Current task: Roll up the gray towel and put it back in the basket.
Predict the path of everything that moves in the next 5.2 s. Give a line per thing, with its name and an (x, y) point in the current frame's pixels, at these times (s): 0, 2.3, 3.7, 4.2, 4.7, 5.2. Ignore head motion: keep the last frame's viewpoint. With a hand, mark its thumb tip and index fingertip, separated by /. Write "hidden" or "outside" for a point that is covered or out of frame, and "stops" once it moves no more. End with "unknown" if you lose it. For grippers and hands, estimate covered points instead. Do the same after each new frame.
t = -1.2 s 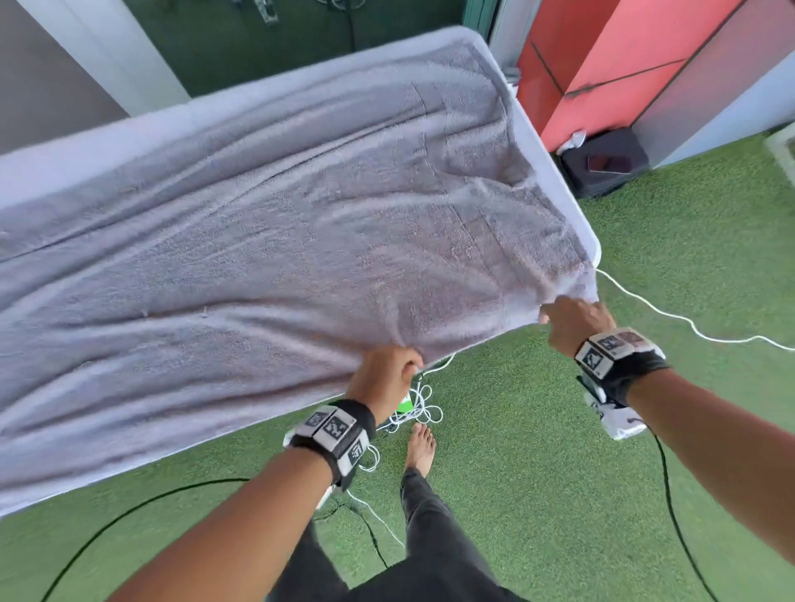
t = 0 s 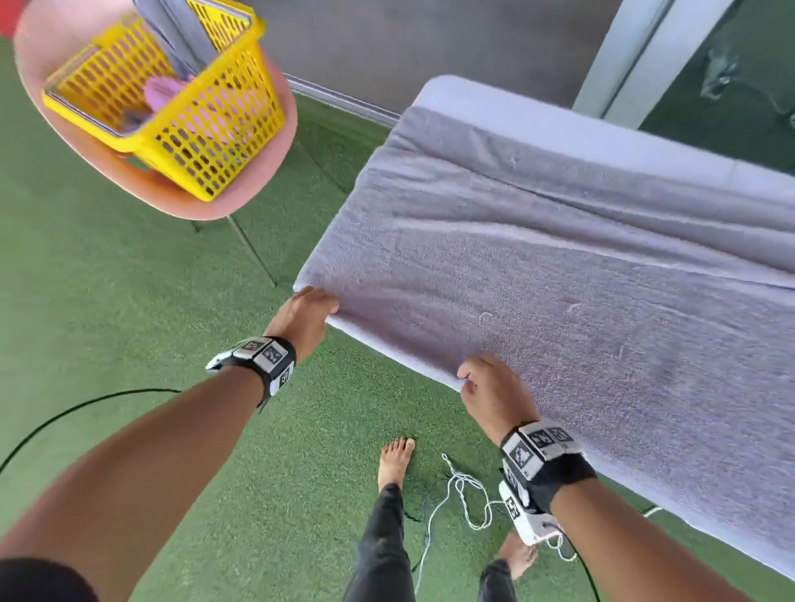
large gray towel: (621, 310) (530, 171) (540, 278) (623, 296) stops

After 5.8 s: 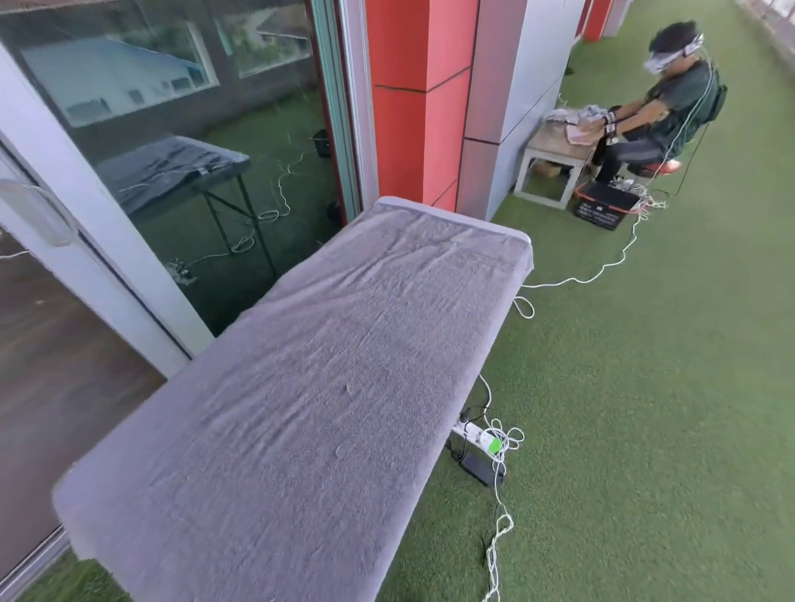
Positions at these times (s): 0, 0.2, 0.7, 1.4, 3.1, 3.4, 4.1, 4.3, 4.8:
large gray towel: (342, 372) (342, 372) (342, 372) (342, 372) (342, 372) (342, 372) (357, 359) (358, 361) (360, 354)

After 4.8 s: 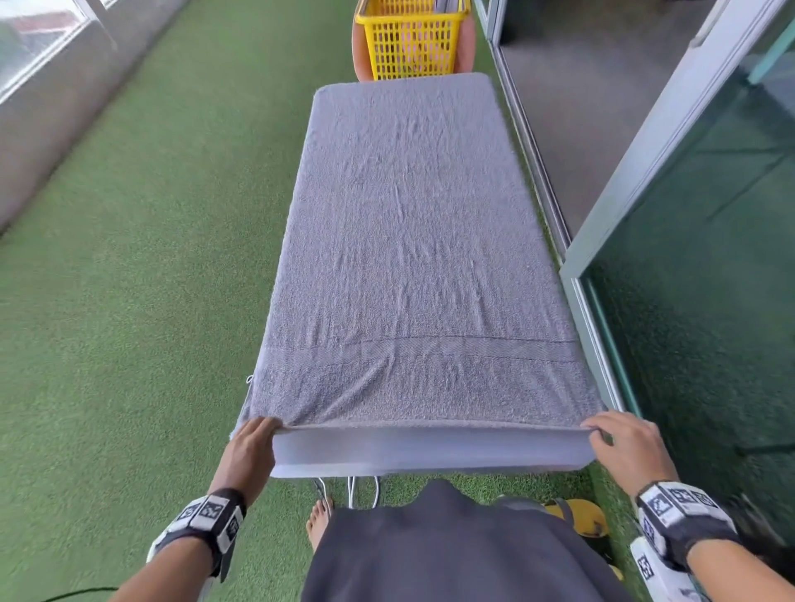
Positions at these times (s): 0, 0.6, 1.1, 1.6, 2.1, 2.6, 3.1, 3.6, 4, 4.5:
large gray towel: (416, 233) (416, 240) (414, 242) (413, 243) (416, 244) (412, 243) (415, 240) (414, 247) stops
left hand: (264, 439)/(281, 432) (284, 441)/(283, 450) (295, 464)/(298, 444) (265, 461)/(279, 442) (262, 449)/(272, 445) (255, 439)/(255, 413) (282, 442)/(292, 438) (290, 460)/(300, 434) (290, 429)/(294, 432) (287, 431)/(295, 429)
right hand: (596, 437)/(583, 432) (603, 434)/(598, 448) (583, 458)/(573, 443) (592, 457)/(579, 439) (609, 441)/(593, 428) (597, 419)/(594, 407) (582, 443)/(567, 429) (568, 447)/(555, 425) (573, 419)/(566, 422) (565, 433)/(553, 417)

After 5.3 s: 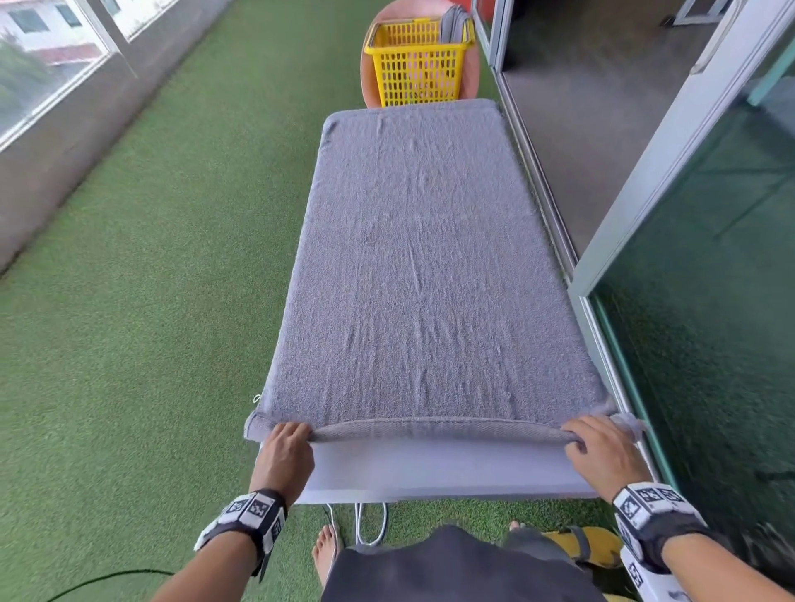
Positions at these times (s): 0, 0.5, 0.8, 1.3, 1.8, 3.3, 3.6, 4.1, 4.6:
left hand: (299, 437)/(311, 448) (290, 466)/(306, 445) (297, 454)/(314, 449) (309, 475)/(312, 442) (315, 474)/(320, 456) (323, 459)/(328, 457) (324, 471)/(328, 433) (335, 466)/(338, 434) (332, 463)/(335, 436)
right hand: (576, 447)/(563, 434) (576, 454)/(566, 445) (572, 444)/(557, 426) (563, 467)/(555, 433) (563, 469)/(551, 446) (557, 458)/(548, 441) (546, 465)/(541, 422) (540, 453)/(531, 417) (548, 455)/(534, 426)

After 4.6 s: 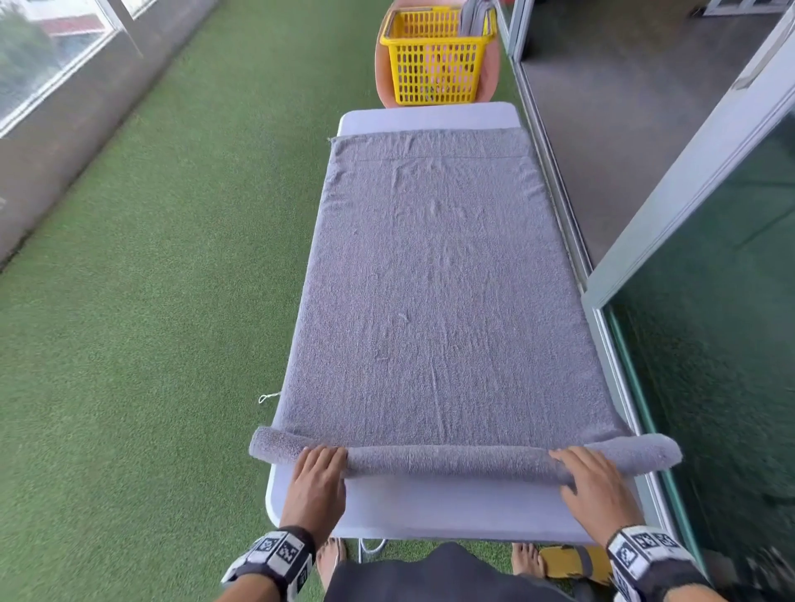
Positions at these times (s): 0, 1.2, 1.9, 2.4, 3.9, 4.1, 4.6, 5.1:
large gray towel: (441, 302) (441, 293) (442, 309) (441, 322) (443, 319) (441, 317) (445, 331) (446, 333)
left hand: (342, 497)/(346, 469) (347, 443)/(343, 423) (336, 468)/(349, 449) (326, 473)/(335, 461) (338, 497)/(350, 453) (332, 471)/(353, 447) (340, 454)/(343, 450) (335, 512)/(356, 464)
right hand: (564, 500)/(550, 467) (550, 421)/(551, 396) (569, 484)/(554, 450) (577, 486)/(565, 464) (568, 481)/(555, 450) (563, 476)/(552, 450) (563, 465)/(550, 456) (566, 501)/(553, 462)

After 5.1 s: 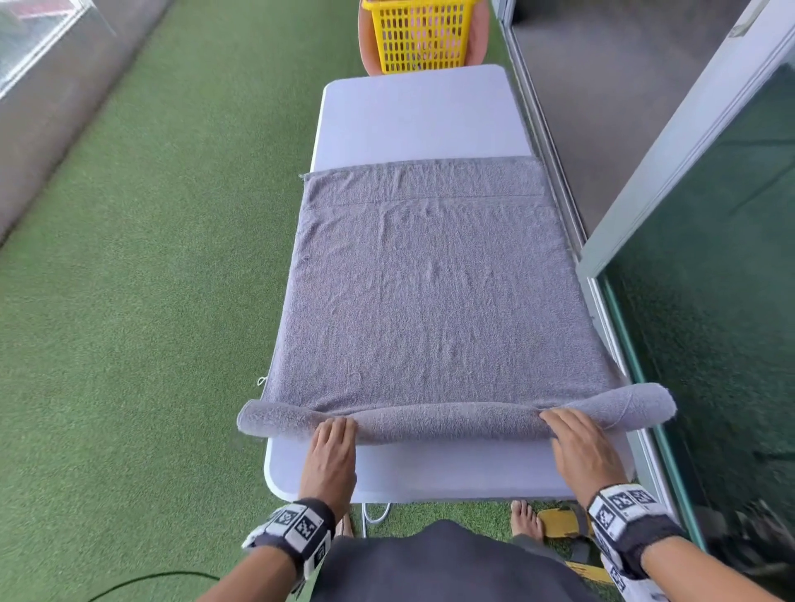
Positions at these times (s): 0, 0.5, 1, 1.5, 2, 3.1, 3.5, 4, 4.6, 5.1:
large gray towel: (437, 300) (435, 309) (436, 303) (434, 295) (433, 289) (436, 345) (437, 337) (439, 337) (441, 349) (442, 345)
left hand: (333, 480)/(352, 432) (330, 444)/(351, 433) (338, 451)/(354, 436) (336, 413)/(355, 405) (346, 404)/(354, 400) (329, 491)/(351, 472) (333, 458)/(349, 437) (332, 458)/(354, 441) (335, 446)/(349, 429) (345, 455)/(354, 437)
right hand: (560, 459)/(547, 423) (558, 444)/(540, 422) (552, 450)/(542, 418) (543, 410)/(529, 395) (539, 424)/(532, 395) (561, 484)/(545, 456) (555, 441)/(539, 437) (548, 464)/(538, 432) (555, 445)/(539, 440) (541, 450)/(534, 415)

